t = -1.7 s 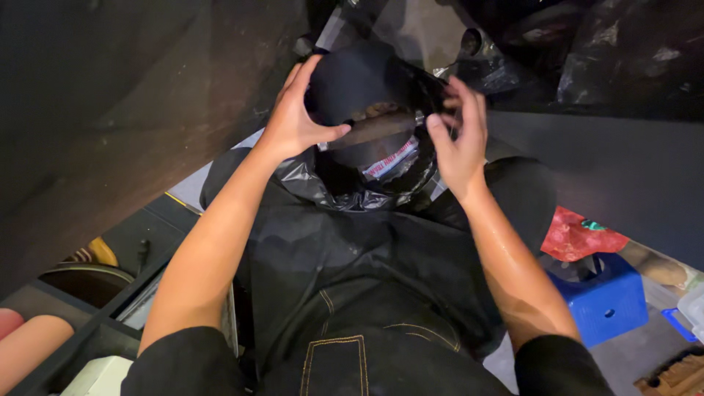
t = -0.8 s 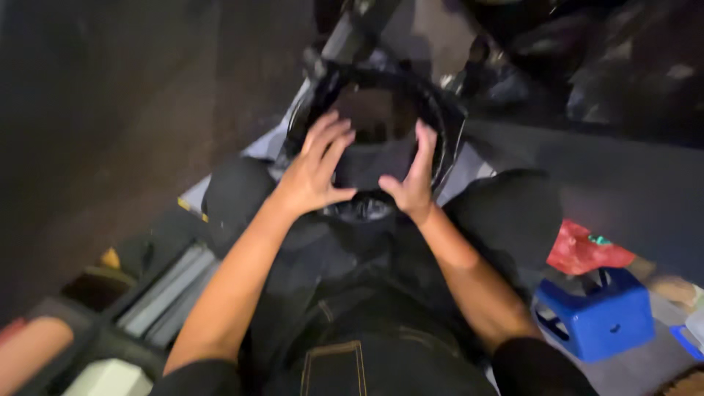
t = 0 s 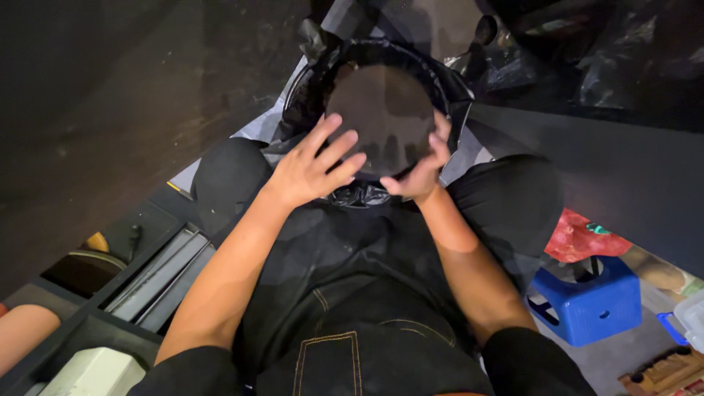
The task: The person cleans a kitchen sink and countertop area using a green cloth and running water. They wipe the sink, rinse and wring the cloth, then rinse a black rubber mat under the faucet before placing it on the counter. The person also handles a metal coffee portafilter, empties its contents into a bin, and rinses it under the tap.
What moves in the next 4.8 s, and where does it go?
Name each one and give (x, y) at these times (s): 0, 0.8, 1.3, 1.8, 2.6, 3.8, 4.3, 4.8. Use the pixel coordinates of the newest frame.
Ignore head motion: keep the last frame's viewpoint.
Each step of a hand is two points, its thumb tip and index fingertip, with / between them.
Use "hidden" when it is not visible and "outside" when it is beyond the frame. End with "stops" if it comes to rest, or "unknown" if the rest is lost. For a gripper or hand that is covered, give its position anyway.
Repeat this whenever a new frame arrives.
black coffee knock box with crossbar: (380, 121) (370, 116) (368, 120) (376, 132) (365, 153) hidden hidden hidden
left hand: (350, 166)/(361, 153) (344, 181)/(350, 146) (357, 173)/(324, 112) (337, 149)/(319, 108) (321, 180)/(303, 124) unknown
right hand: (379, 174)/(434, 131) (372, 172)/(420, 123) (445, 136)/(444, 88) (470, 118)/(474, 98) (420, 165)/(428, 171) unknown

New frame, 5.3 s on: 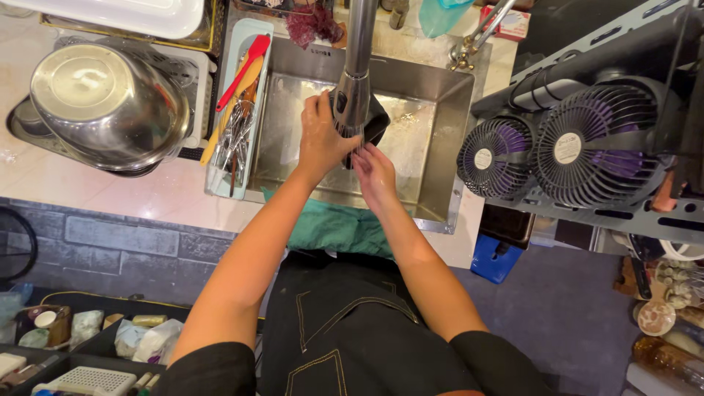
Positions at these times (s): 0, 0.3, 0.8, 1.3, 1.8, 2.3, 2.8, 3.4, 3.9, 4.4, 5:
black coffee knock box with crossbar: (360, 121) (334, 126) (314, 132) (353, 144) (372, 149) (374, 150) (370, 152) (332, 151) (338, 163) (347, 160) (358, 144)
left hand: (359, 134)/(327, 91) (335, 145)/(299, 116) (321, 148)/(278, 126) (355, 131)/(339, 103) (373, 114)/(367, 107) (371, 118)/(373, 102) (352, 121)/(341, 113) (316, 154)/(291, 140) (321, 166)/(300, 154) (326, 163)/(318, 147) (346, 145)/(323, 112)
right hand: (369, 153)/(363, 145) (348, 125)/(349, 130) (334, 120)/(334, 124) (366, 123)/(346, 123) (391, 129)/(370, 124) (396, 138)/(374, 134) (376, 131)/(379, 141) (342, 122)/(339, 113) (355, 113)/(351, 116) (338, 88)/(356, 52) (381, 139)/(392, 116)

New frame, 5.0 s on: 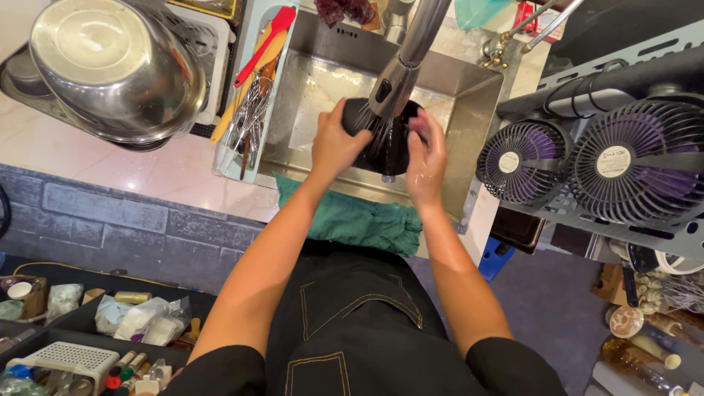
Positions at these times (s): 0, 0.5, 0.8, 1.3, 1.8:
black coffee knock box with crossbar: (381, 135) (377, 129) (381, 136) (388, 134) (351, 126)
left hand: (367, 135)/(345, 98) (421, 129)/(409, 86) (375, 84)/(366, 68) (379, 100)/(369, 85) (315, 117)/(331, 115)
right hand: (406, 132)/(419, 109) (405, 124)/(383, 113) (391, 123)/(377, 118) (367, 126)/(374, 106) (358, 120)/(361, 120)

